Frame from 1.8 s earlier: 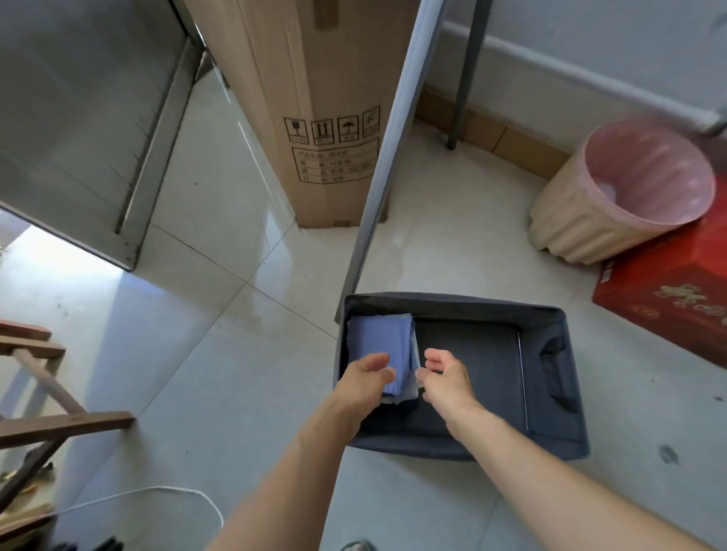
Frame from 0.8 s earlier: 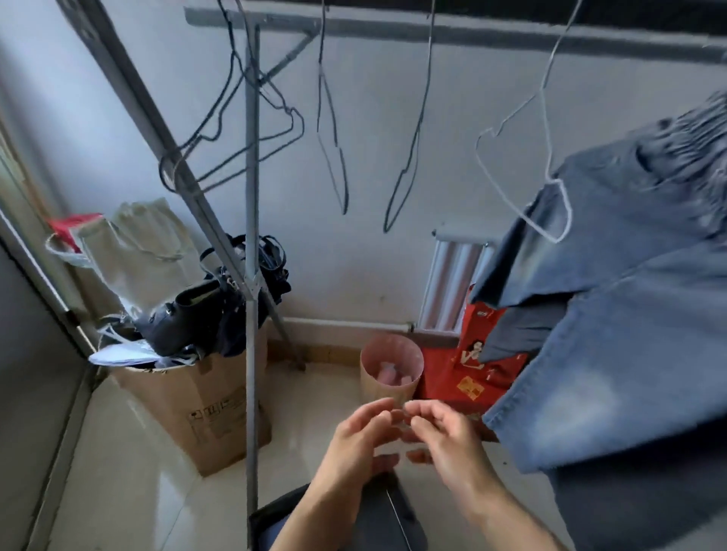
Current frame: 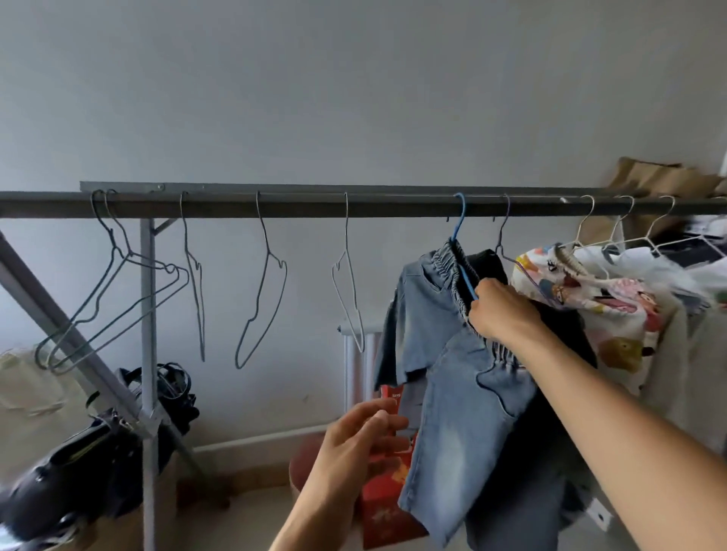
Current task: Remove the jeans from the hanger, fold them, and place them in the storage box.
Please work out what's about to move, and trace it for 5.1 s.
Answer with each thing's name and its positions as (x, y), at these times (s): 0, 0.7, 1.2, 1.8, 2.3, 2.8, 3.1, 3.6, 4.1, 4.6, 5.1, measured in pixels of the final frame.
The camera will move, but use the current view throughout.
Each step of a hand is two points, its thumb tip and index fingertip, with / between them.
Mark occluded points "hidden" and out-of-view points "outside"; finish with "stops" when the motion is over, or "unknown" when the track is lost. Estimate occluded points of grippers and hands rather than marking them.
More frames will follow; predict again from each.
denim jeans with cartoon patches: (460, 386) (476, 430) (470, 460) (410, 444) (367, 460) (352, 456) (320, 444) (328, 441) (291, 481) outside outside
blue hanger: (466, 278) (459, 293) (460, 328) (389, 301) (404, 330) (513, 299) (480, 258) (406, 283) (254, 289) (248, 330) (248, 330)
left hand: (384, 416)/(401, 409) (423, 332)/(436, 322) (438, 315)/(403, 330) (346, 298)/(351, 317) (377, 315)/(352, 335) (352, 345)/(331, 356) (337, 339)/(318, 356) (323, 332)/(304, 358) (269, 349)/(251, 386) (176, 344)/(156, 389) outside/(40, 418)
right hand: (477, 303)/(484, 308) (467, 318)/(475, 331) (520, 364)/(532, 386) (548, 399)/(565, 403) (480, 328)/(468, 326) (597, 225)/(624, 256) (539, 208)/(562, 237) (437, 272)/(430, 277) (277, 304)/(273, 297) (289, 428)/(304, 381) (288, 452)/(322, 453)

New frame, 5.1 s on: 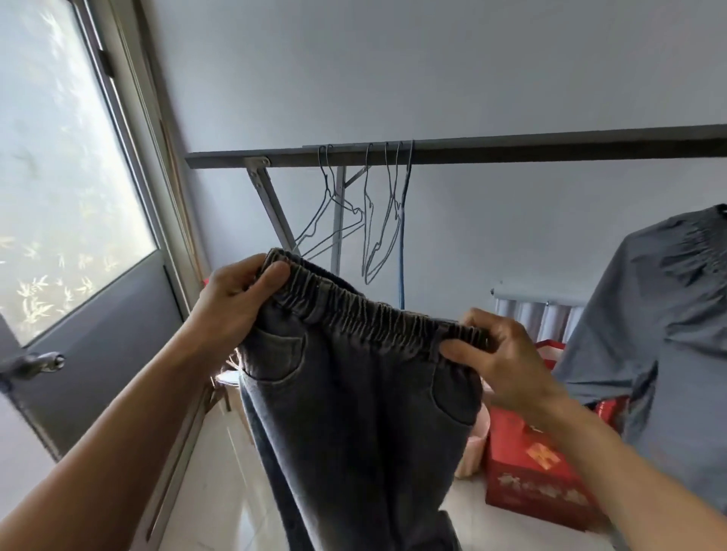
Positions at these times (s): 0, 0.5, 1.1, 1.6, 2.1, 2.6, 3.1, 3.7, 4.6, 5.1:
denim jeans with cartoon patches: (358, 415) (394, 438) (457, 447) (465, 422) (500, 417) (530, 408) (551, 416) (520, 421) (527, 408) (537, 422)
left hand: (287, 263)/(302, 274) (300, 293)/(312, 311) (446, 312)/(423, 327) (449, 298)/(417, 262) (465, 280)/(483, 300) (492, 347)/(488, 276) (432, 327)/(491, 352) (487, 368)/(488, 349) (461, 327)/(466, 306) (487, 301)/(475, 309)
right hand: (437, 346)/(465, 353) (455, 350)/(457, 348) (439, 298)/(462, 328) (501, 287)/(499, 286) (610, 372)/(535, 355) (621, 393)/(573, 364) (624, 370)/(596, 322) (584, 403)/(577, 350) (608, 347)/(602, 333) (629, 322)/(644, 308)

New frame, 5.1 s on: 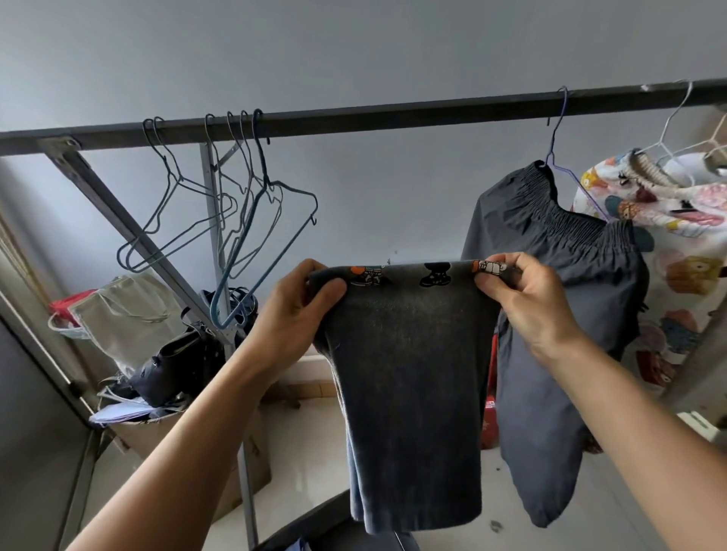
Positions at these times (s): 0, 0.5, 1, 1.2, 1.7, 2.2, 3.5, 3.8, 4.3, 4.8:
denim jeans with cartoon patches: (409, 386) (380, 403) (397, 363) (410, 355) (428, 377) (396, 371) (373, 324) (374, 392) (383, 418) (347, 479)
left hand: (347, 278)/(339, 288) (364, 267)/(354, 280) (400, 223)/(392, 244) (360, 290)/(311, 261) (395, 399)/(394, 375) (358, 336)/(352, 323) (365, 321)/(382, 336) (332, 355)/(369, 353) (323, 384)/(352, 393) (324, 438)/(292, 452)
right hand: (476, 275)/(484, 260) (428, 289)/(431, 290) (404, 316)/(414, 342) (433, 295)/(423, 298) (461, 285)/(443, 282) (439, 325)/(463, 271) (354, 409)/(358, 353) (401, 335)/(413, 294) (403, 375)/(394, 381) (355, 435)/(356, 443)

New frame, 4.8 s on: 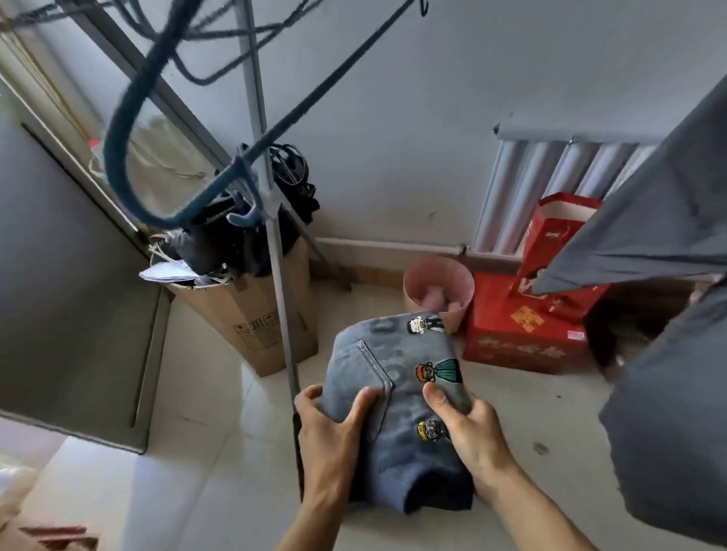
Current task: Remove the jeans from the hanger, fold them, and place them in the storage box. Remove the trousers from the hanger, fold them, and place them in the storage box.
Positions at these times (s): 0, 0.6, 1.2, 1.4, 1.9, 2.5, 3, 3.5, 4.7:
denim jeans with cartoon patches: (398, 409) (401, 452) (393, 428) (391, 437) (399, 446) (399, 446) (399, 446) hidden hidden
dark gray trousers: (676, 307) (676, 307) (676, 307) (676, 307) (676, 307) (676, 307) (676, 307) (676, 307) outside
left hand: (378, 386)/(332, 387) (373, 468)/(373, 455) (365, 455)/(370, 434) (371, 458)/(365, 445) (375, 437)/(374, 431) (400, 390)/(405, 382) (480, 353)/(490, 342) (656, 235)/(675, 223) unknown
right hand: (422, 390)/(421, 397) (411, 443)/(414, 444) (404, 430)/(401, 426) (404, 442)/(399, 433) (395, 427)/(395, 421) (412, 387)/(404, 388) (500, 353)/(482, 352) outside unknown

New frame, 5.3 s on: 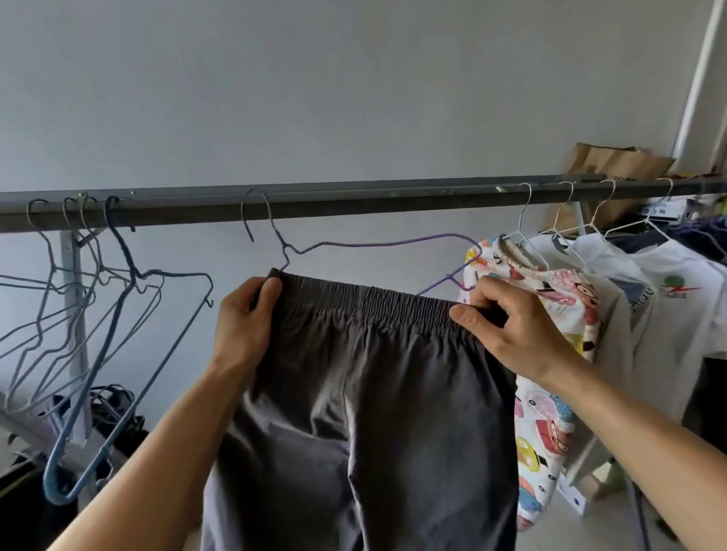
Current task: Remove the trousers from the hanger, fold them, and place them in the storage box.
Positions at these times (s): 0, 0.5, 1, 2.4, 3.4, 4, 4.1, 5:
dark gray trousers: (369, 420) (327, 430) (338, 430) (294, 433) (329, 463) (346, 470) (358, 467) (301, 444)
purple wire hanger: (341, 261) (357, 303) (355, 309) (400, 295) (385, 317) stops
left hand: (276, 278)/(283, 298) (301, 293)/(309, 312) (296, 308)/(311, 319) (298, 314)/(290, 313) (269, 334)/(270, 330) (280, 321)/(265, 314) (272, 305)/(265, 327) (257, 363)/(284, 354)
right hand: (451, 306)/(485, 319) (471, 271)/(469, 277) (480, 257)/(475, 284) (506, 290)/(493, 314) (345, 371)/(331, 363) (322, 374)/(285, 373) (329, 361)/(303, 365) (353, 336)/(338, 307)

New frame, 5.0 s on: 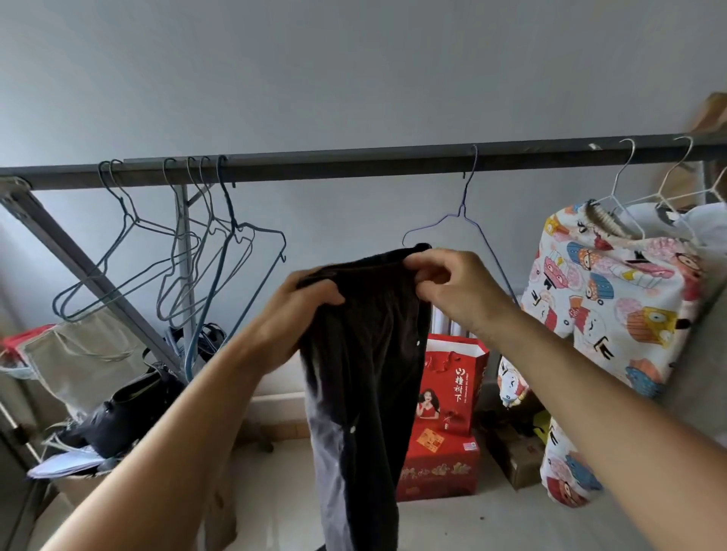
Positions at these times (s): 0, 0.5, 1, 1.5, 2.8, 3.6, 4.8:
dark gray trousers: (363, 386) (367, 406) (414, 398) (419, 398) (378, 417) (427, 375) (414, 353)
left hand: (335, 300)/(359, 293) (283, 311)/(310, 308) (345, 312)/(344, 276) (365, 305)/(363, 316) (337, 304)/(347, 312) (318, 303)/(330, 330) (325, 376)/(331, 338)
right hand: (420, 287)/(407, 260) (426, 274)/(417, 279) (429, 252)/(426, 271) (437, 281)/(443, 284) (365, 323)/(375, 325) (441, 229)/(439, 223) (484, 192)/(475, 172)

